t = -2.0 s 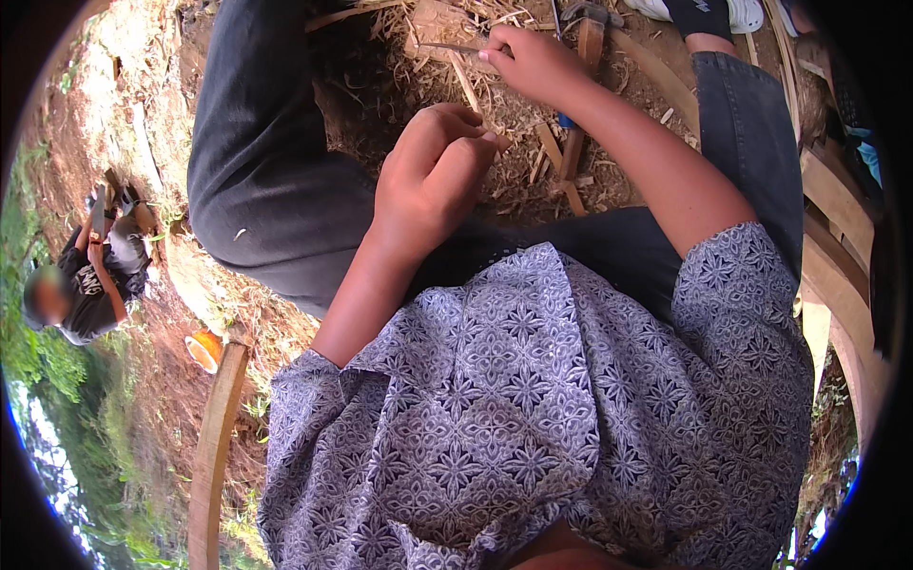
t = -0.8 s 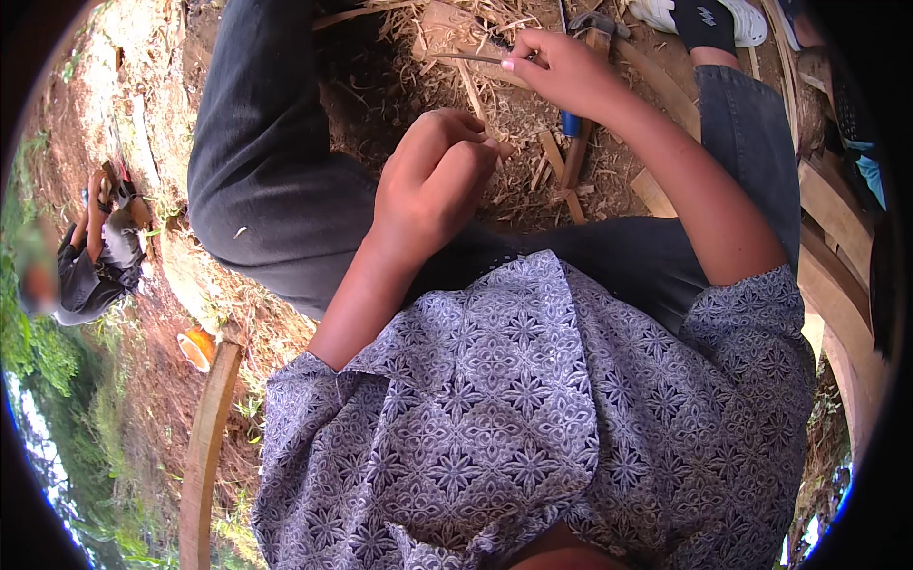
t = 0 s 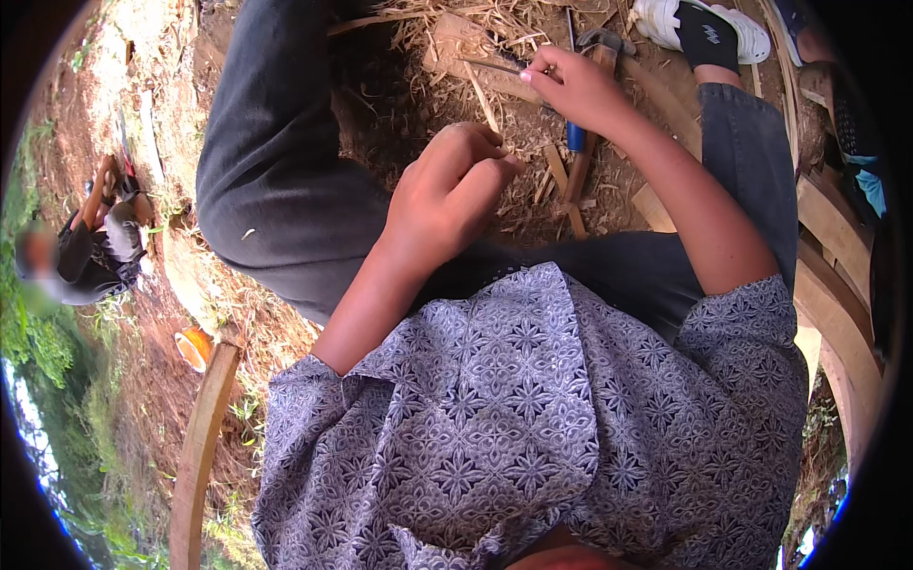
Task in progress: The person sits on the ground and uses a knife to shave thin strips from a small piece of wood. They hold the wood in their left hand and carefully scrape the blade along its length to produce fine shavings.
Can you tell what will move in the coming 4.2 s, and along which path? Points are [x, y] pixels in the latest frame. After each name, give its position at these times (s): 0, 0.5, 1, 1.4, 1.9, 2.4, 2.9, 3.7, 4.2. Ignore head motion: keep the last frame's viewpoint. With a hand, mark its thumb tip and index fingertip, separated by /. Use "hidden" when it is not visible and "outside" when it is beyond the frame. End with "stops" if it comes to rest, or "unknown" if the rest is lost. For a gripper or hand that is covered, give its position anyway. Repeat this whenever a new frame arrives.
knife with pale wooden handle: [518, 73] [496, 72] [512, 85] [494, 69] [496, 75] [504, 79] [497, 62] [508, 68] [495, 71]
left hand: [496, 175]/[503, 170] [494, 178]/[511, 169] [495, 180]/[515, 166] [505, 180]/[517, 166] [493, 169]/[507, 161] [489, 168]/[506, 157] [491, 167]/[505, 156] [481, 156]/[500, 144] [490, 161]/[501, 145]
right hand: [520, 75]/[533, 75] [501, 76]/[519, 77] [518, 86]/[533, 86] [503, 72]/[517, 72] [503, 80]/[517, 82] [511, 80]/[524, 81] [503, 69]/[520, 71] [510, 72]/[526, 76] [500, 75]/[515, 78]

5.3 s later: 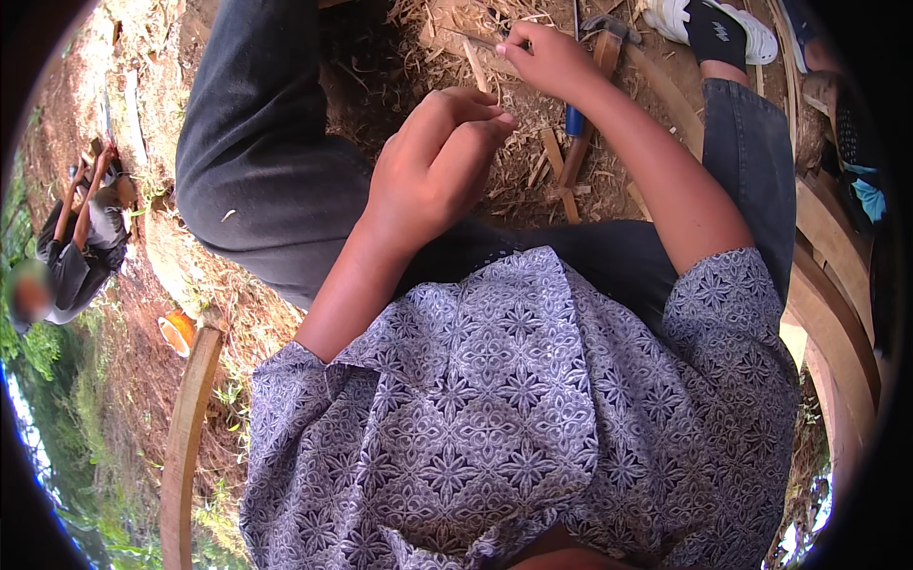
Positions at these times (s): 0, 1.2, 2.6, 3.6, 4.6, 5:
knife with pale wooden handle: [495, 46] [510, 58] [499, 66] [489, 60] [504, 59] [521, 47]
left hand: [481, 129]/[500, 118] [489, 144]/[516, 124] [463, 125]/[498, 103] [476, 136]/[513, 120] [502, 162]/[536, 139] [504, 159]/[536, 137]
right hand: [496, 49]/[514, 52] [514, 61]/[529, 65] [505, 69]/[520, 69] [496, 63]/[508, 65] [507, 61]/[520, 62] [520, 53]/[526, 58]

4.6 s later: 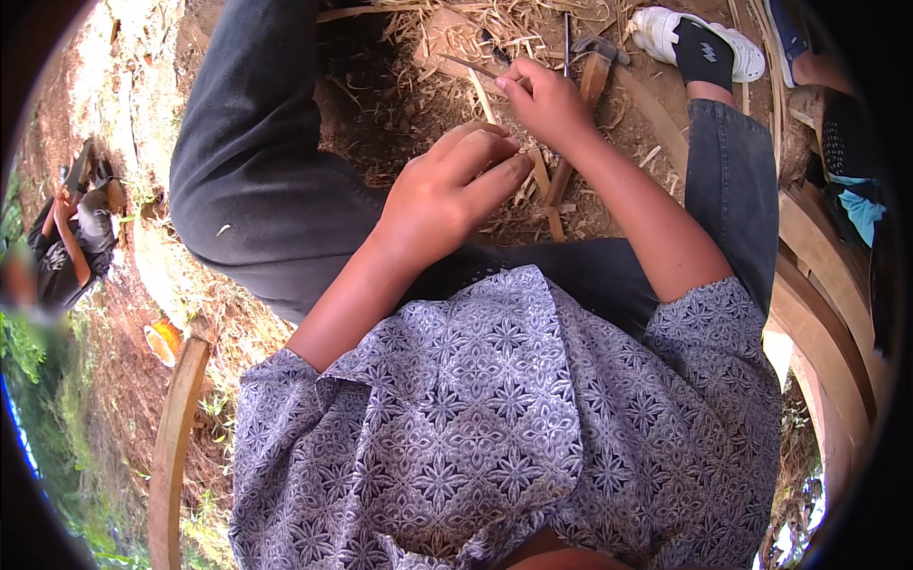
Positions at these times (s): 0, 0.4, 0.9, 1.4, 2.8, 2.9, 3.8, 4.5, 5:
knife with pale wooden handle: [496, 78] [513, 67] [504, 72] [525, 83] [539, 111] [514, 110] [496, 96] [494, 93] [468, 107]
thin pale wooden stick: [485, 104] [488, 102] [488, 105] [479, 103] [454, 72] [449, 78] [458, 81] [473, 78] [468, 83]
left hand: [493, 183]/[527, 162] [495, 181]/[527, 160] [497, 186]/[532, 163] [498, 194]/[496, 195] [424, 77]/[417, 70] [421, 76]/[415, 70] [414, 87]/[413, 83] [430, 76]/[430, 75] [427, 85]/[421, 80]
right hand: [500, 81]/[512, 82] [513, 73]/[518, 77] [507, 78]/[518, 79] [522, 74]/[516, 71] [532, 132]/[538, 99] [511, 128]/[510, 98] [495, 108]/[497, 93] [494, 110]/[491, 93] [473, 122]/[465, 104]

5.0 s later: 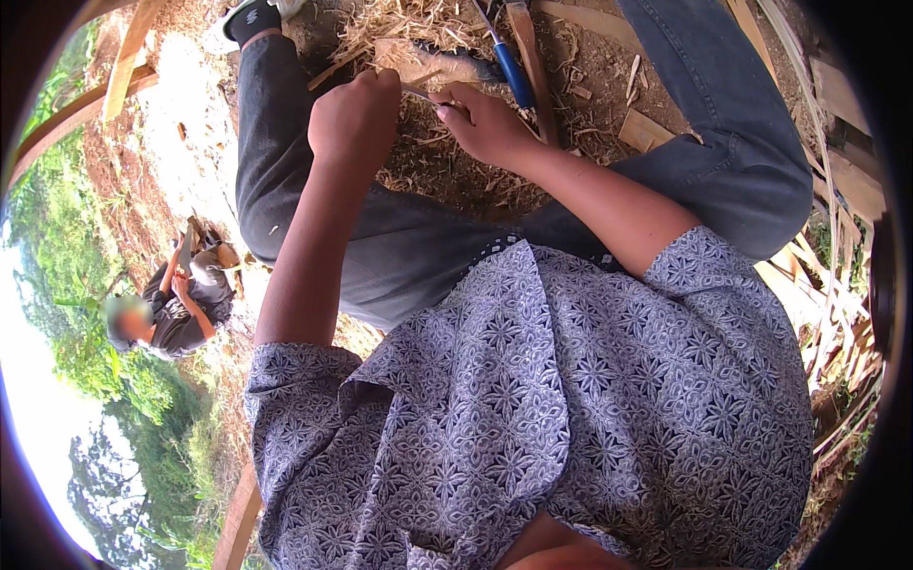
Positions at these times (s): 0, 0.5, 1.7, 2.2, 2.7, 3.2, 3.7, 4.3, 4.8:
knife with pale wooden handle: [439, 101] [438, 107] [439, 111] [441, 109] [441, 106] [444, 100] [441, 105] [433, 106] [468, 77]
thin pale wooden stick: [414, 83] [414, 84] [411, 84] [413, 83] [411, 85] [415, 84] [408, 86] [407, 87] [425, 100]
left hand: [382, 97]/[378, 96] [380, 108]/[383, 102] [379, 108]/[379, 103] [378, 106]/[379, 103] [377, 109]/[378, 106] [379, 109]/[381, 105] [381, 103]/[371, 109] [390, 99]/[370, 106] [415, 125]/[413, 129]
right hand: [445, 111]/[440, 101] [452, 109]/[449, 100] [449, 111]/[446, 99] [451, 111]/[449, 100] [446, 118]/[444, 107] [457, 109]/[455, 97] [450, 120]/[444, 104] [440, 117]/[436, 103] [470, 91]/[470, 78]

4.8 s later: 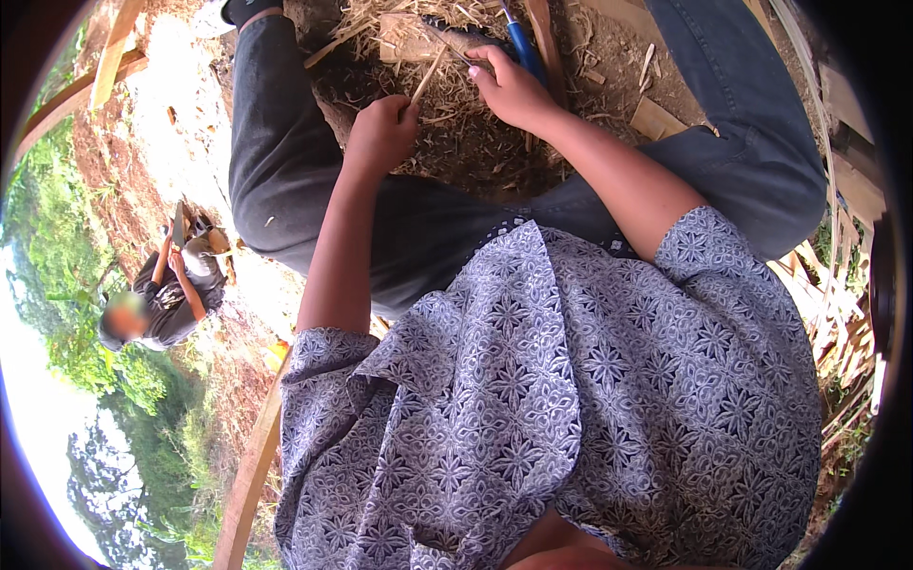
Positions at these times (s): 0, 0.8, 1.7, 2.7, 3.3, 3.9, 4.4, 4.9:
knife with pale wooden handle: [469, 57] [495, 32] hidden [496, 32] [479, 23] outside outside outside
thin pale wooden stick: [425, 80] [480, 42] [491, 37] [478, 54] [470, 53] [470, 46] [435, 31] [386, 37]
left hand: [415, 105]/[411, 109] [483, 52]/[482, 68] [492, 61]/[489, 75] [483, 67]/[479, 85] [474, 69]/[472, 83] [473, 72]/[467, 89] [445, 58]/[438, 85] [392, 79]/[368, 89]
right hand: [472, 72]/[471, 58] [499, 37]/[505, 33] outside [500, 37]/[507, 32] [478, 28]/[496, 25] [465, 16]/[499, 14] outside outside

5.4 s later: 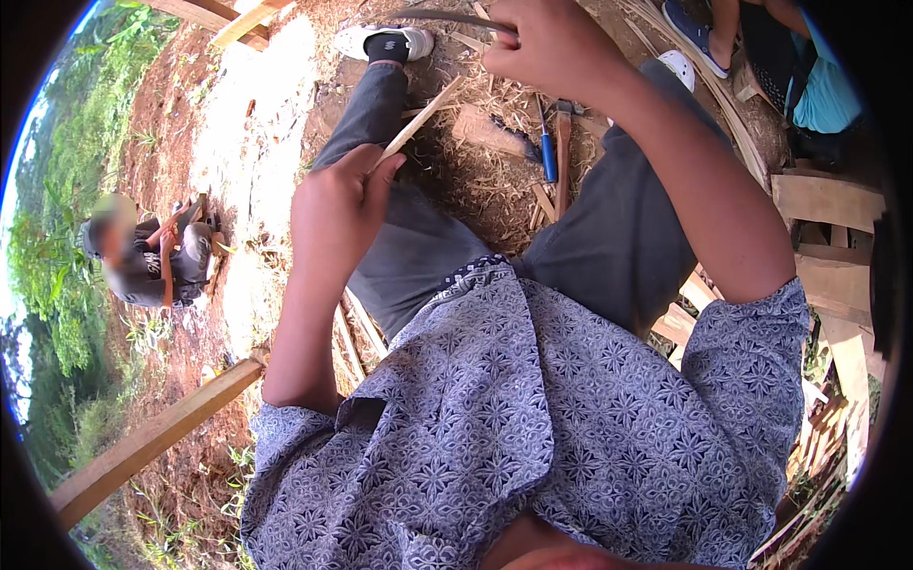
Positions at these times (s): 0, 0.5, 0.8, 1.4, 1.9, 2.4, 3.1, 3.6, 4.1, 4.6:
knife with pale wooden handle: [499, 27] [534, 50] [509, 49] [553, 52] [557, 103] [488, 162] [460, 157] [459, 153] [465, 161] [454, 158]
thin pale wooden stick: [417, 123] [403, 126] [415, 111] [407, 94] [468, 124] [463, 138] [457, 146] stops
left hand: [393, 157]/[379, 168] [384, 168]/[379, 166] [395, 163]/[390, 162] [320, 148]/[314, 139] [459, 125]/[459, 120] [447, 141]/[432, 148] [443, 154]/[432, 157] [446, 152]/[434, 154] [444, 154]/[433, 157] [446, 158]/[435, 161]
right hand: [512, 13]/[539, 14] [484, 76]/[496, 74] [463, 70]/[463, 63] [525, 56]/[533, 68] [543, 107]/[543, 102] [487, 164]/[492, 166] [464, 163]/[473, 167] [459, 155]/[466, 155] [465, 163]/[473, 168] [455, 167]/[464, 172]

